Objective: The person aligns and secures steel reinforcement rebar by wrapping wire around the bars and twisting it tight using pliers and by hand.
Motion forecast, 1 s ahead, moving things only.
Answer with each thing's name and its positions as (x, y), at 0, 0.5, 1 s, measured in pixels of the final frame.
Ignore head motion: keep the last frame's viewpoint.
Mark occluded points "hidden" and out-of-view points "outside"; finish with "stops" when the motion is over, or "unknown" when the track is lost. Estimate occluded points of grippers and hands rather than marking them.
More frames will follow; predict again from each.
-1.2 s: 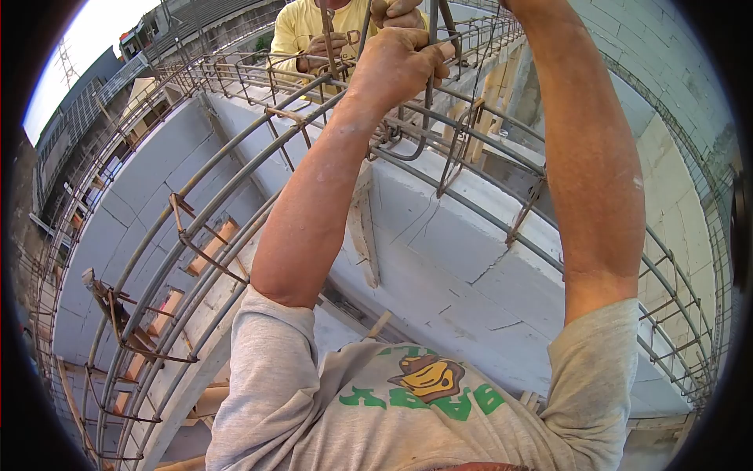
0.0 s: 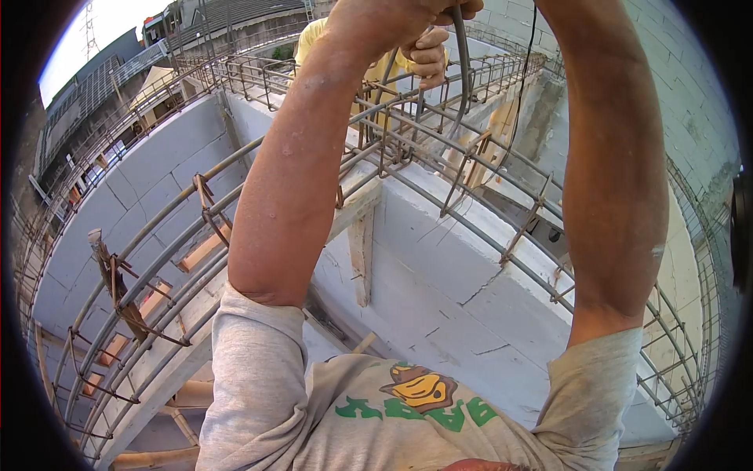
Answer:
steel rebar with hooked end: hidden (422, 48) (413, 29)

